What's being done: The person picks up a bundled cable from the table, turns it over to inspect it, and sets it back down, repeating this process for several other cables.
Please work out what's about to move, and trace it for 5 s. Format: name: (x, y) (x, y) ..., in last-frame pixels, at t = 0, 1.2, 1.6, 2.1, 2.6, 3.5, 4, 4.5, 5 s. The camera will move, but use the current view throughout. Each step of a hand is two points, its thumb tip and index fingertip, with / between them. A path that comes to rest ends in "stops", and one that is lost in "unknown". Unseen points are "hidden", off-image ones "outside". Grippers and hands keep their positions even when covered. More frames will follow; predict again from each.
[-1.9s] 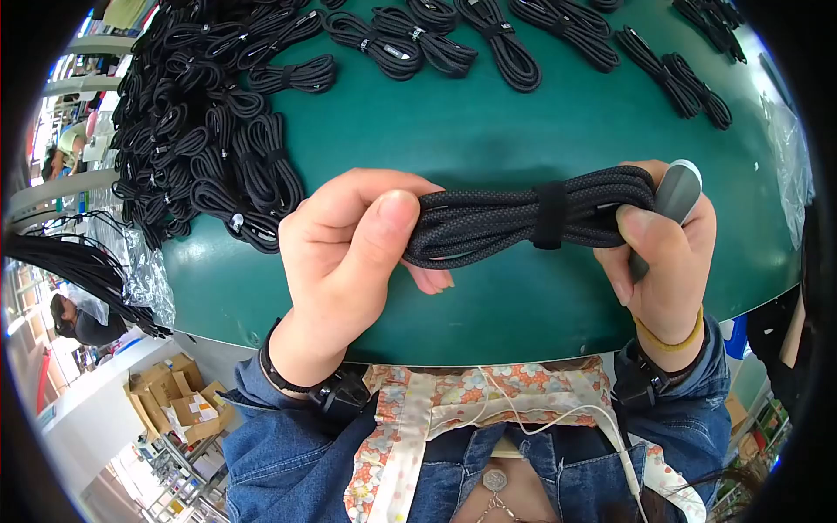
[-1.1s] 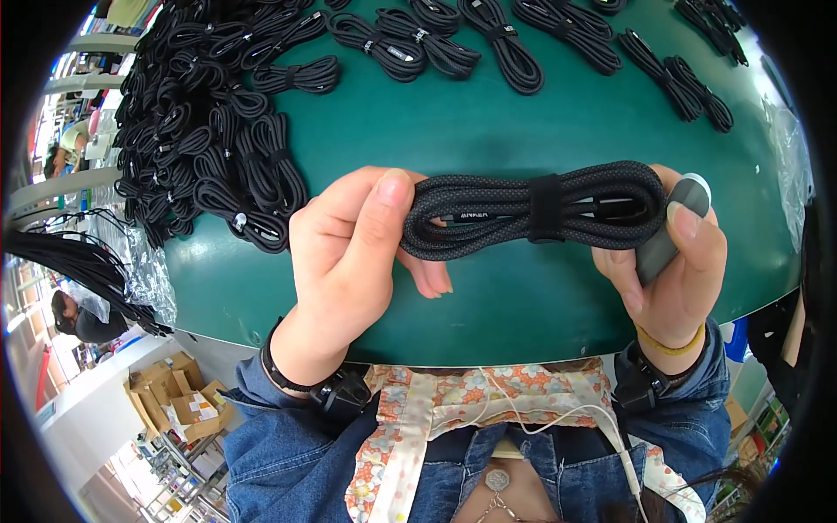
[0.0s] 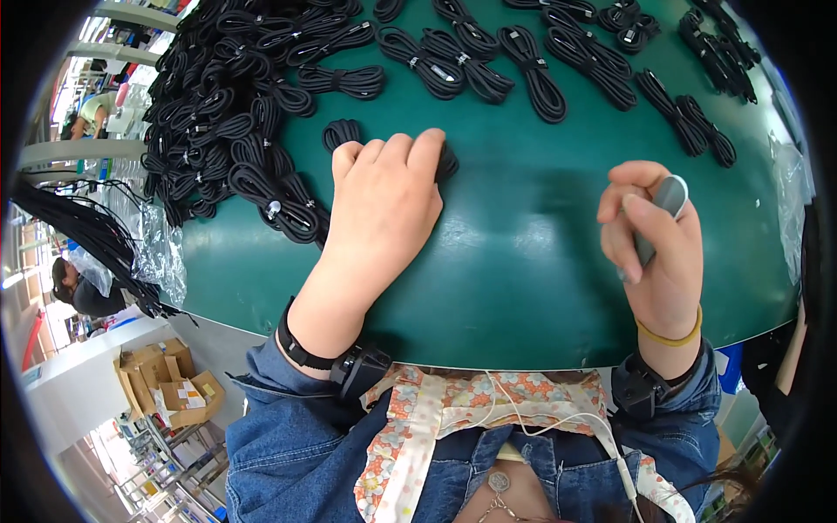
small gray tool with white tip: (660, 213) (644, 248) (650, 252) (660, 237) (611, 262) (660, 249) (671, 254) (655, 264) (649, 258)
bundled black braided cable: (438, 160) (531, 225) (531, 224) (530, 239) (512, 294) hidden hidden hidden hidden
bundled black braided cable: (344, 137) (344, 137) (344, 137) (344, 137) (402, 162) (539, 237) (542, 246) (533, 225) (536, 215)
left hand: (424, 187)/(432, 149) (489, 265)/(493, 161) (490, 259)/(474, 206) (454, 198)/(464, 231) (411, 157)/(386, 133) (499, 281)/(502, 186) (502, 306)/(486, 187) (499, 277)/(443, 142) (465, 226)/(462, 191)
right hand: (645, 199)/(619, 167) (614, 257)/(578, 226) (667, 210)/(595, 220) (662, 196)/(596, 226) (578, 284)/(550, 270) (609, 253)/(600, 202) (614, 259)/(613, 196) (598, 300)/(613, 182) (676, 239)/(596, 232)

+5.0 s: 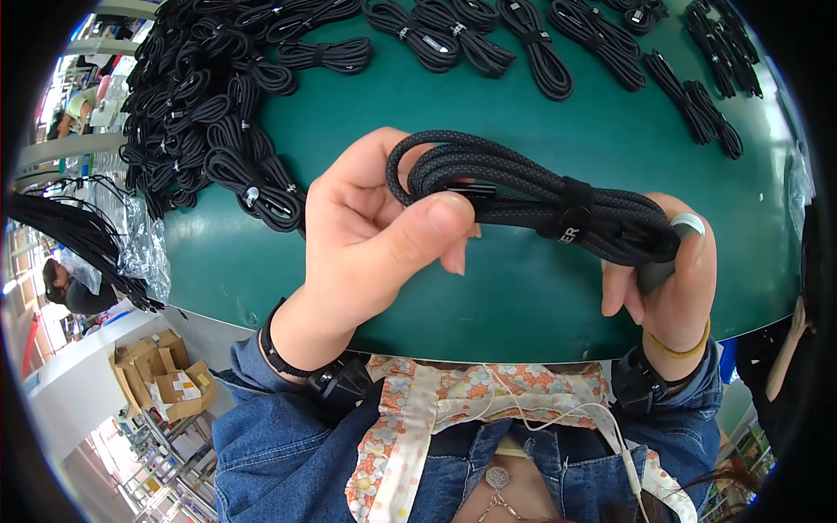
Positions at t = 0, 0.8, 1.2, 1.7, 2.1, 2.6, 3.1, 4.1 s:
small gray tool with white tip: (667, 252) (654, 242) (672, 205) (686, 169) (666, 187) (658, 243) (663, 274) (666, 248)
bundled black braided cable: (539, 199) (506, 228) hidden hidden hidden hidden hidden hidden
heap of bundled black cables: (187, 115) (187, 115) (187, 115) (235, 104) (333, 94) (305, 127) stops
pair of bundled black cables: hidden hidden hidden hidden (366, 63) (550, 184) (546, 211) (538, 217)
bundled black braided cable: hidden hidden hidden hidden (417, 233) (470, 284) stops
left hand: (459, 214)/(456, 172) (424, 151)/(423, 123) (192, 106)/(189, 79) (255, 75)/(230, 54) (355, 60)/(313, 31) (522, 171)/(498, 105) (527, 199)/(486, 111) (528, 219)/(495, 127)
right hand: (699, 235)/(606, 219) (610, 260)/(602, 216) (741, 147)/(705, 106) (682, 138)/(650, 109) (653, 159)/(625, 136) (598, 275)/(615, 128) (597, 320)/(621, 140) (639, 266)/(601, 155)

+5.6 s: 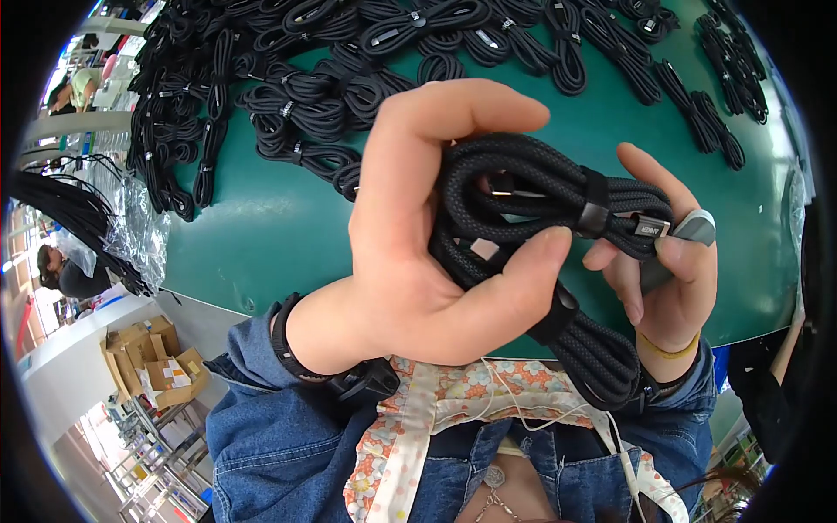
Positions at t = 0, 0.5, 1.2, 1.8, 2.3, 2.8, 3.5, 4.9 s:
small gray tool with white tip: (683, 242) (659, 288) (678, 268) (677, 266) (681, 264) (677, 250) (753, 187) (721, 291)
pair of bundled black cables: (543, 242) (543, 230) (554, 223) (584, 195) (585, 203) (566, 204) (759, 79) hidden
bundled black braided cable: hidden hidden hidden (504, 98) (504, 98) (504, 98) (497, 97) (619, 220)
left hand: (552, 260)/(511, 87) (520, 228)/(507, 107) (566, 338)/(467, 68) (552, 199)/(522, 155) (548, 215)/(514, 168) (529, 252)/(509, 184) (518, 158)/(504, 80) (536, 291)/(553, 128)
right hand: (678, 232)/(615, 150) (643, 330)/(644, 162) (589, 311)/(638, 180) (626, 323)/(614, 197) (638, 309)/(623, 188) (678, 238)/(630, 167) (785, 156)/(765, 115) (639, 305)/(705, 182)

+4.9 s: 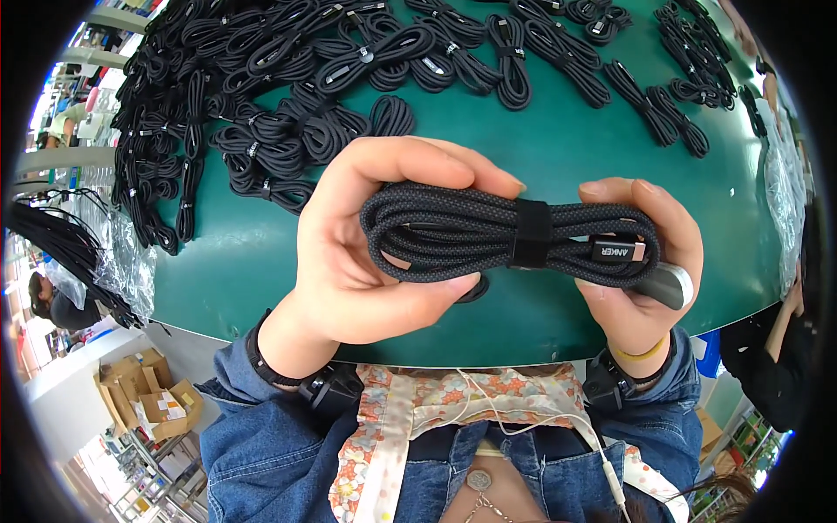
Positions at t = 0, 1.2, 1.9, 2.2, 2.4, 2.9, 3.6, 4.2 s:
small gray tool with white tip: (666, 285) (674, 221) (674, 207) (636, 262) (651, 272) (657, 235) (664, 202) (664, 218)
bundled black braided cable: (513, 235) (543, 218) hidden hidden hidden hidden hidden hidden
bundled black braided cable: hidden (389, 225) (413, 200) (487, 198) (495, 207) (504, 204) (527, 215) (530, 242)
left hand: (467, 304)/(456, 158) (450, 236)/(433, 102) (458, 250)/(442, 141) (474, 258)/(432, 119) (472, 273)/(421, 114) (464, 241)/(432, 98) (414, 215)/(458, 140) (397, 149)/(414, 122)
right hand: (581, 307)/(635, 179) (645, 200)/(598, 212) (688, 184)/(648, 127) (575, 285)/(594, 161) (581, 287)/(617, 172) (624, 223)/(598, 222) (649, 176)/(605, 218) (626, 207)/(591, 195)

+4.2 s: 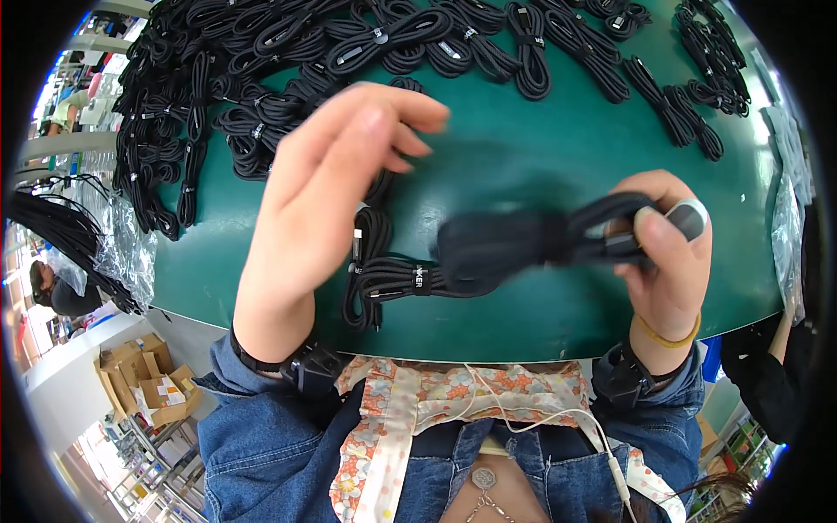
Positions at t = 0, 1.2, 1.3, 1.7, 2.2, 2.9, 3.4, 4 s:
small gray tool with white tip: (683, 222) (655, 266) (656, 268) (644, 262) (660, 223) (703, 202) (651, 206) (639, 269)
bundled black braided cable: (422, 278) (498, 221) (495, 223) (489, 216) (512, 229) (700, 36) hidden hidden
bundled black braided cable: (407, 88) (407, 88) (407, 88) (407, 88) (407, 88) (407, 88) (432, 116) (497, 212)
left hand: (417, 136)/(431, 109) (483, 287)/(476, 164) (490, 293)/(480, 166) (511, 290)/(467, 141) (464, 202)/(482, 186) (376, 109)/(341, 75) (453, 164)/(439, 121) (496, 281)/(471, 168)
right hand: (647, 209)/(611, 194) (589, 271)/(624, 164) (590, 274)/(626, 164) (587, 273)/(604, 174) (652, 217)/(598, 256) (736, 148)/(693, 106) (618, 198)/(595, 142) (570, 298)/(598, 166)

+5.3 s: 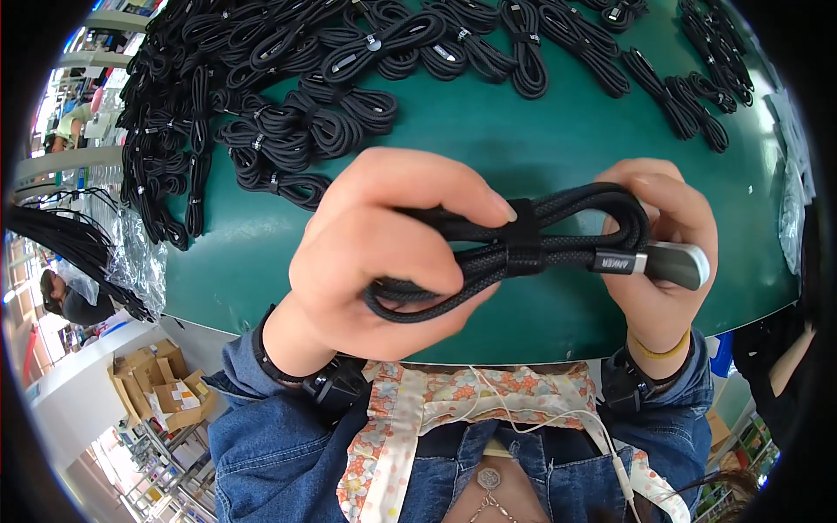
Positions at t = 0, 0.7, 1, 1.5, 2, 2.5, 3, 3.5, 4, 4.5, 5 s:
small gray tool with white tip: (675, 264) (699, 215) (643, 221) (675, 268) (679, 267) (669, 255) (671, 255) (674, 232) (670, 235) (660, 218) (726, 204)
bundled black braided cable: (510, 248) (725, 39) hidden hidden hidden hidden hidden hidden hidden hidden hidden
bundled black braided cable: (332, 127) (339, 129) (456, 174) (516, 210) (525, 214) (528, 214) (535, 205) (528, 210) (533, 214) (536, 220) hidden
left hand: (466, 266)/(439, 258) (348, 139)/(344, 96) (403, 197)/(381, 99) (427, 291)/(423, 136) (436, 298)/(435, 136) (456, 319)/(449, 142) (447, 262)/(432, 183) (398, 161)/(437, 213) unknown
right hand: (606, 261)/(632, 191) (721, 168)/(689, 116) (604, 219)/(595, 137) (603, 303)/(632, 155) (620, 294)/(628, 152) (629, 257)/(621, 142) (656, 260)/(629, 157) (652, 216)/(610, 191) (651, 227)/(608, 196) (640, 202)/(595, 186) (745, 151)/(711, 105)

